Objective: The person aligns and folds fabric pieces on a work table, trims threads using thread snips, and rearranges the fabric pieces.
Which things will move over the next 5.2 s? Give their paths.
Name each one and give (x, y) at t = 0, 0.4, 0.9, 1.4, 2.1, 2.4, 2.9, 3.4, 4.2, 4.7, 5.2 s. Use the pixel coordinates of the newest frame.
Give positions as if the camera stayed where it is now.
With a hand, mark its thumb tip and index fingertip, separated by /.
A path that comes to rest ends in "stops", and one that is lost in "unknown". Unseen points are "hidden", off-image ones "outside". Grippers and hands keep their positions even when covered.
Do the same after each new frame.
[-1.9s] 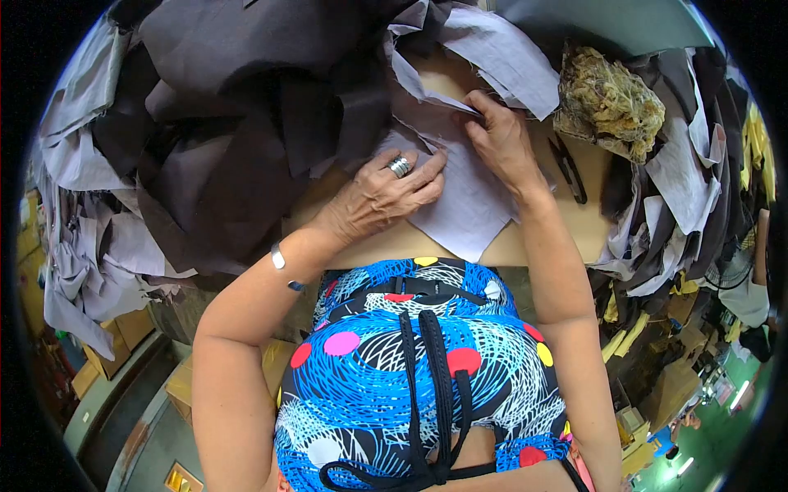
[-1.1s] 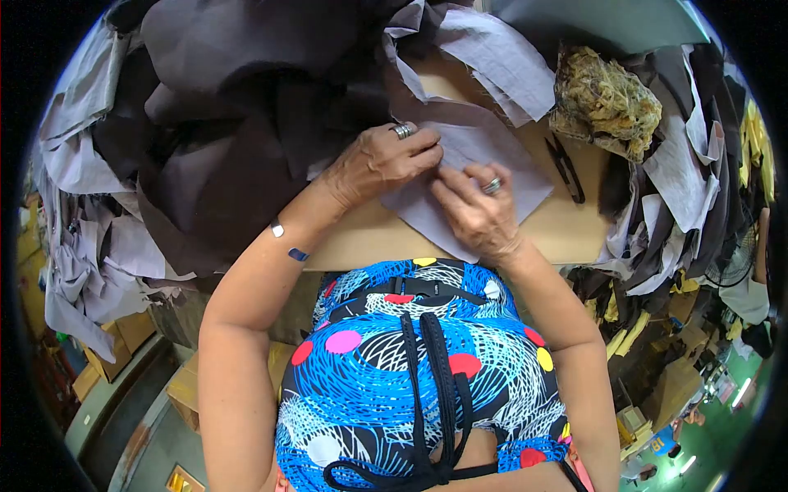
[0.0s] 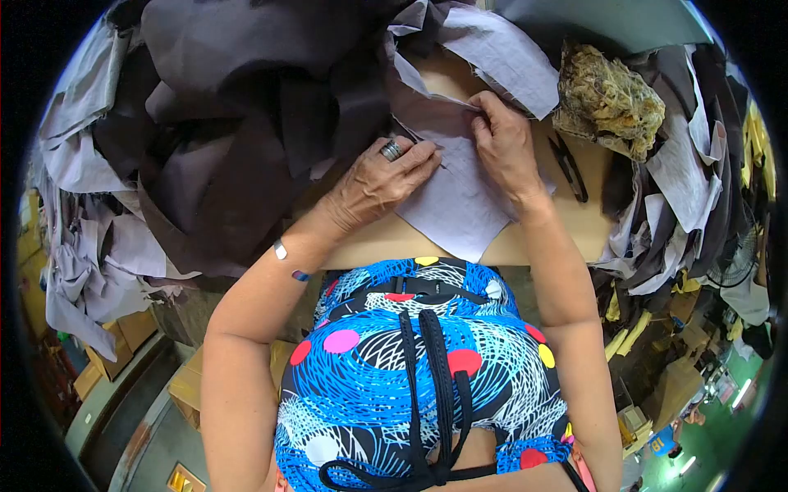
left hand: (413, 175)/(437, 155) (417, 181)/(442, 158) (416, 184)/(440, 165) (421, 187)/(443, 157) (428, 186)/(453, 163) (424, 188)/(448, 170) (410, 210)/(431, 190) (402, 197)/(426, 178) (405, 196)/(427, 177) (406, 188)/(425, 167) (413, 191)/(436, 168)
right hand: (473, 114)/(471, 104) (472, 113)/(470, 104) (470, 115)/(471, 104) (469, 114)/(468, 102) (469, 113)/(469, 102) (467, 117)/(467, 102) (479, 140)/(486, 133) (476, 128)/(481, 122) (476, 128)/(481, 120) (459, 101)/(465, 100) (468, 114)/(470, 102)

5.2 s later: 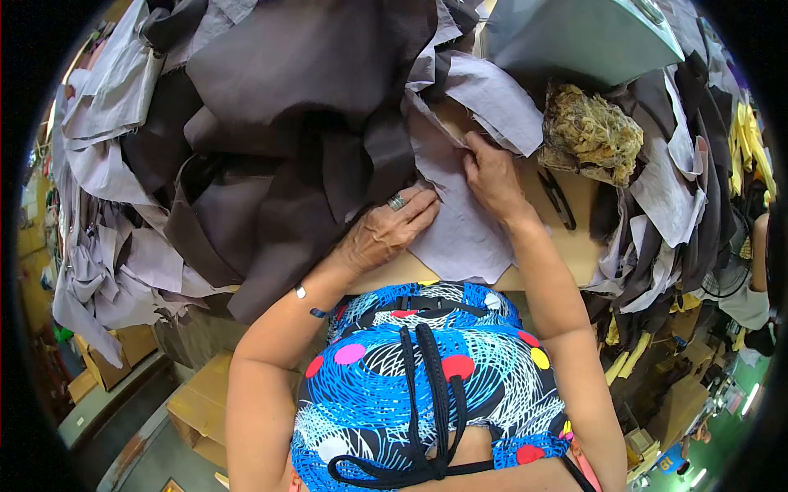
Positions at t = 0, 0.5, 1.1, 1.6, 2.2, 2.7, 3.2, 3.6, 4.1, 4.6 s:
dark brown sewn fabric piece with lavender reverse side: (330, 156) (331, 157) (332, 151) (330, 149) (329, 152) (329, 145) (329, 134) (326, 135) (329, 117) (328, 115)
left hand: (415, 225)/(435, 205) (419, 224)/(432, 210) (420, 220)/(429, 205) (415, 223)/(434, 209) (409, 217)/(425, 205) (386, 174)/(396, 159) (371, 158)/(378, 148) (373, 168)/(380, 149) (364, 136)/(377, 131) (366, 136)/(382, 131)
right hand: (464, 155)/(466, 144) (470, 159)/(469, 150) (469, 161)/(468, 152) (466, 160)/(469, 149) (452, 154)/(447, 137) (442, 199)/(430, 175) (434, 195)/(420, 167) (436, 194)/(425, 174) (437, 197)/(417, 169) (424, 192)/(405, 156)

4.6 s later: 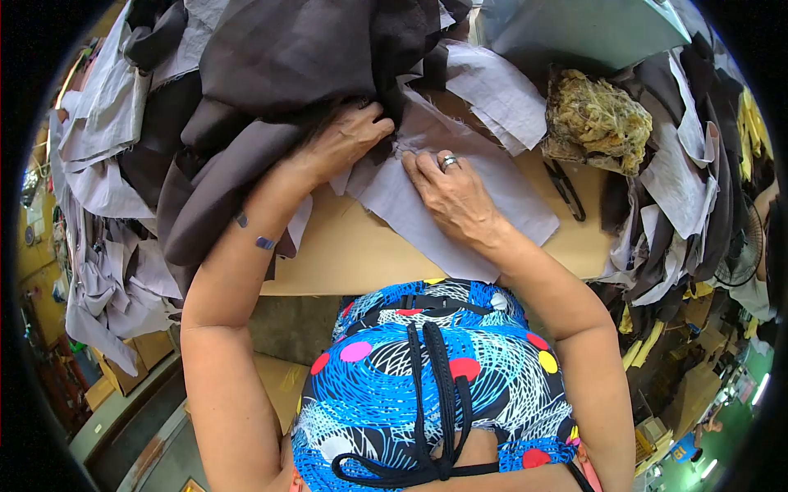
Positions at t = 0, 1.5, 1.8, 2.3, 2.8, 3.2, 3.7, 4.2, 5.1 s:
dark brown sewn fabric piece with lavender reverse side: (326, 117) (327, 118) (324, 119) (324, 119) (327, 113) (328, 108) (329, 105) (328, 114) (302, 166)
left hand: (366, 135)/(383, 129) (391, 118)/(383, 119) (388, 119)/(383, 120) (392, 115)/(381, 115) (391, 114)/(381, 112) (389, 117)/(389, 111) (396, 121)/(390, 108) (395, 138)/(383, 108) (417, 225)/(417, 212)
right hand: (430, 189)/(408, 153) (421, 158)/(415, 144) (404, 145)/(406, 138) (428, 175)/(417, 154) (422, 171)/(406, 145) (424, 179)/(400, 148) (485, 250)/(476, 220) (498, 262)/(492, 239) (274, 135)/(224, 119)

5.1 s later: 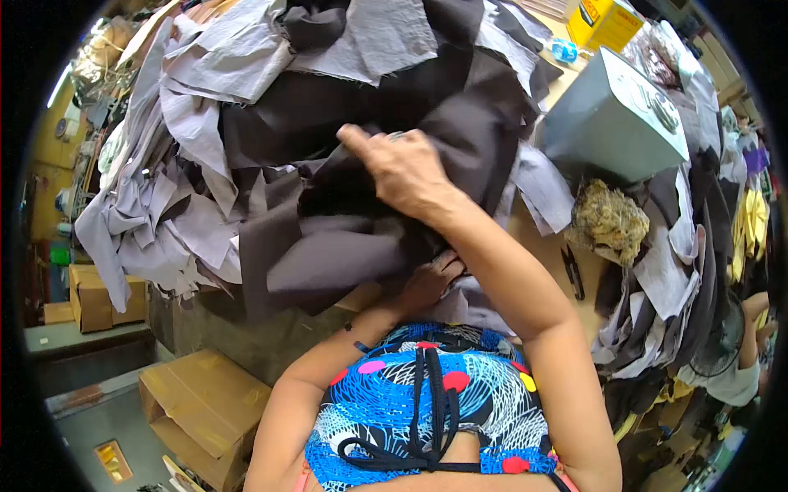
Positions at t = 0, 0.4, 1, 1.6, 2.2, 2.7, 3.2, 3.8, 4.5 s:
dark brown sewn fabric piece with lavender reverse side: (388, 197) (400, 152) (379, 224) (368, 195) (354, 184) (350, 192) stops
left hand: (455, 276)/(456, 266) (343, 228)/(344, 194) (294, 212)/(293, 189) (225, 126)/(232, 86) (401, 265)/(409, 241) (347, 260)/(350, 255) (393, 276)/(396, 262) (377, 266)/(366, 262) (372, 275)/(376, 255)
right hand: (381, 163)/(351, 131) (543, 192)/(579, 133) (472, 248)/(460, 199) (511, 262)/(524, 217) (458, 269)/(469, 217) (460, 245)/(469, 202) (479, 244)/(488, 201) (478, 249)/(481, 222) (426, 270)/(427, 266)

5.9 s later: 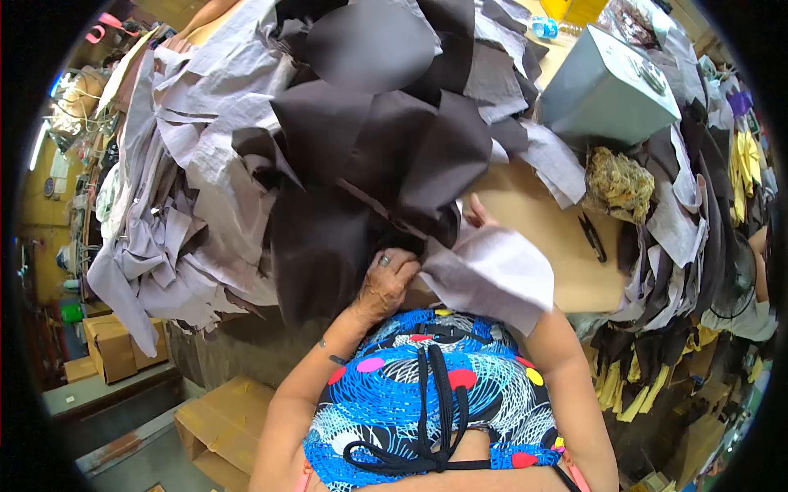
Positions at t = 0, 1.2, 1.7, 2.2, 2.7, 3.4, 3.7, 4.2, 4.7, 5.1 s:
dark brown sewn fabric piece with lavender reverse side: (376, 197) (372, 167) (365, 177) (381, 162) (374, 166) (375, 165) (381, 169) (379, 180) (384, 184) (378, 186)
left hand: (406, 277)/(417, 266) (403, 231)/(405, 223) (461, 257)/(457, 237) (438, 227)/(443, 200) (470, 246)/(474, 226) (426, 189)/(411, 158) (438, 212)/(432, 180) (477, 257)/(485, 241) (483, 262)/(488, 252) (492, 258)/(487, 252)
right hand: (469, 204)/(440, 224) (490, 207)/(489, 208) (483, 202)/(482, 199) (492, 183)/(494, 185) (493, 183)/(495, 181) (495, 186)/(496, 187) (493, 187)/(493, 186) (496, 183)/(494, 180) (521, 219)/(519, 196) (522, 230)/(516, 214)

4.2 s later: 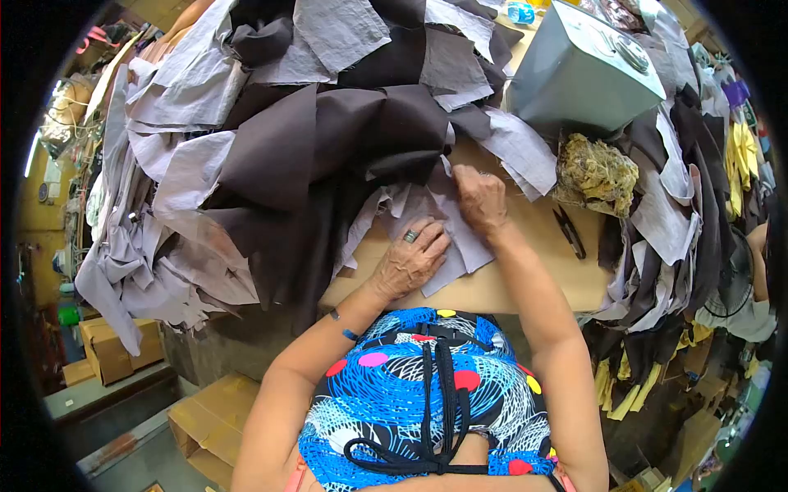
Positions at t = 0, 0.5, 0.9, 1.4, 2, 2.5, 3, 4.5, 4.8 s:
left hand: (441, 255)/(449, 238) (448, 261)/(454, 250) (458, 256)/(452, 250) (453, 254)/(451, 249) (454, 253)/(452, 249) (459, 271)/(459, 266) stops
right hand: (462, 177)/(460, 174) (489, 214)/(485, 190) (491, 226)/(483, 209) (501, 223)/(498, 207) (470, 263)/(476, 257) (479, 274)/(481, 269) stops

